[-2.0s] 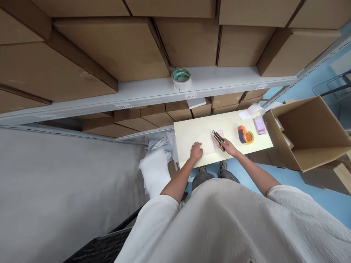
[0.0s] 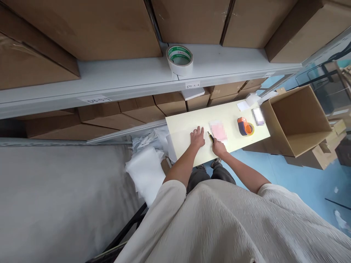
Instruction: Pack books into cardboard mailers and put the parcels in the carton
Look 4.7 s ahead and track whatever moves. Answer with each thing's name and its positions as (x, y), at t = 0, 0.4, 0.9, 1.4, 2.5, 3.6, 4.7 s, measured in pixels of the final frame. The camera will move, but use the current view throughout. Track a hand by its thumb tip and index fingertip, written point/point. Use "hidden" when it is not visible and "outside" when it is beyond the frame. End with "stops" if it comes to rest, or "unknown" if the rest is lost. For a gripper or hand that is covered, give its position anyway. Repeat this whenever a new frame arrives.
black and yellow utility knife: (212, 140) (214, 145) (216, 151) (219, 157) (248, 104) (247, 61) (247, 61)
left hand: (205, 139)/(203, 128) (203, 142)/(205, 136) (207, 148)/(206, 139) (205, 149)/(205, 139) (202, 149)/(203, 139) (205, 144)/(204, 137) (201, 127)/(201, 126)
right hand: (213, 144)/(213, 142) (215, 150)/(215, 148) (218, 156)/(218, 154) (220, 162)/(221, 161) (251, 109)/(244, 104) (224, 117)/(219, 118) (207, 125)/(205, 124)

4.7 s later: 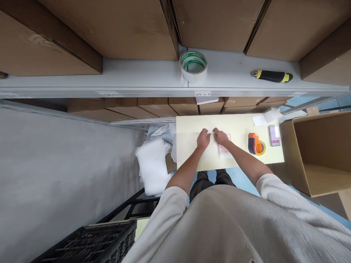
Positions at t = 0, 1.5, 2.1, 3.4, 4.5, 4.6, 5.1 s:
clear bubble wrap piece: (189, 146) (192, 146) (192, 147) (174, 154) (140, 162) (143, 160) (152, 162)
left hand: (208, 134)/(209, 133) (207, 148)/(207, 144) (200, 147)/(203, 148) (185, 160)/(189, 159) (142, 177)/(142, 169) (145, 175)/(144, 167) (153, 166)/(148, 162)
right hand: (215, 134)/(213, 132) (221, 146)/(221, 143) (222, 146)/(221, 143) (191, 160)/(188, 155) (141, 174)/(138, 170) (144, 172)/(140, 168) (156, 166)/(152, 164)

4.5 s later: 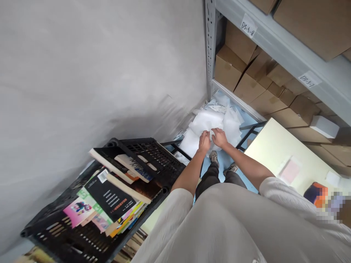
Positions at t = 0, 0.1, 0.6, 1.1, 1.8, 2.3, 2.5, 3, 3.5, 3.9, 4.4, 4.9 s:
pink book in clear wrap: (289, 171) (289, 171) (289, 171) (289, 171) (289, 171) (289, 171) (287, 169) (285, 168) (283, 160) (273, 143) (270, 136) (274, 140)
left hand: (208, 138)/(211, 132) (208, 137)/(211, 131) (209, 134)/(206, 127) (211, 137)/(208, 129) (248, 143)/(250, 133) (278, 170)/(282, 164) (277, 172)/(279, 163) (276, 168)/(276, 163) (275, 166)/(276, 159) (265, 152)/(265, 145) (258, 145)/(262, 138) (256, 148)/(259, 141)
right hand: (213, 135)/(210, 131) (215, 136)/(212, 131) (220, 138)/(217, 134) (223, 138)/(219, 134) (270, 159)/(266, 154) (287, 176)/(284, 170) (284, 177)/(283, 171) (285, 177)/(285, 171) (280, 169)/(280, 165) (269, 153)/(268, 148) (267, 147)/(265, 142) (271, 155)/(269, 151)

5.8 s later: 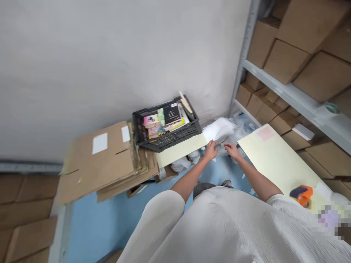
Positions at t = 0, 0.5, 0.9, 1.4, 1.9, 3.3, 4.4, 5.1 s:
brown cardboard mailer with white labels: (96, 161) (96, 161) (96, 164) (96, 163) (87, 164) (222, 130) (277, 152) (267, 152)
left hand: (216, 149)/(217, 141) (147, 161)/(151, 150) (115, 184)/(109, 171) (117, 185)/(110, 172) (93, 184)/(99, 170) (216, 151)/(226, 144) (257, 152)/(265, 158) (248, 145)/(253, 145)
right hand: (225, 147)/(224, 145) (162, 158)/(160, 157) (130, 174)/(126, 166) (130, 178)/(123, 171) (117, 175)/(110, 168) (231, 157)/(228, 143) (260, 165)/(266, 160) (273, 162)/(276, 160)

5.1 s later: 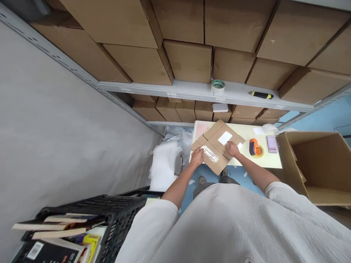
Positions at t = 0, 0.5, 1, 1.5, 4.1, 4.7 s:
brown cardboard mailer with white labels: (217, 146) (217, 144) (217, 145) (216, 144) (233, 134) (232, 134)
left hand: (201, 155)/(205, 150) (205, 155)/(205, 152) (202, 153)/(197, 152) (197, 148)/(196, 141) (216, 122)/(217, 121) (217, 127)/(214, 122)
right hand: (227, 147)/(227, 142) (229, 134)/(229, 131) (229, 133)/(230, 128) (231, 136)/(233, 133) (256, 132)/(252, 135) (250, 133)/(253, 133)

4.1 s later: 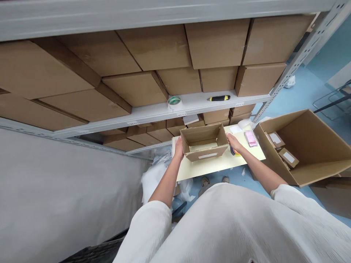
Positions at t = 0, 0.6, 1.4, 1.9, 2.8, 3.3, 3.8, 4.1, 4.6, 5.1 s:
brown cardboard mailer with white labels: (205, 142) (204, 143) (204, 144) (204, 143) (205, 144) (205, 151) (205, 146) stops
orange and blue tape dispenser: (235, 151) (235, 151) (235, 151) (235, 151) (235, 151) (235, 151) (235, 151) (235, 151) (235, 146) (237, 143)
left hand: (184, 136)/(186, 135) (188, 140)/(185, 135) (186, 154)/(185, 137) (192, 146)/(184, 132) (193, 149)/(186, 135) (195, 154)/(188, 141) (200, 148)/(197, 138) (208, 151)/(207, 142) stops
right hand: (224, 134)/(223, 138) (218, 137)/(223, 136) (221, 130)/(217, 134) (217, 140)/(216, 132) (219, 145)/(217, 133) (218, 150)/(216, 138) (217, 146)/(216, 135) (224, 144)/(225, 138) (230, 152)/(232, 150) (240, 146)/(240, 144)

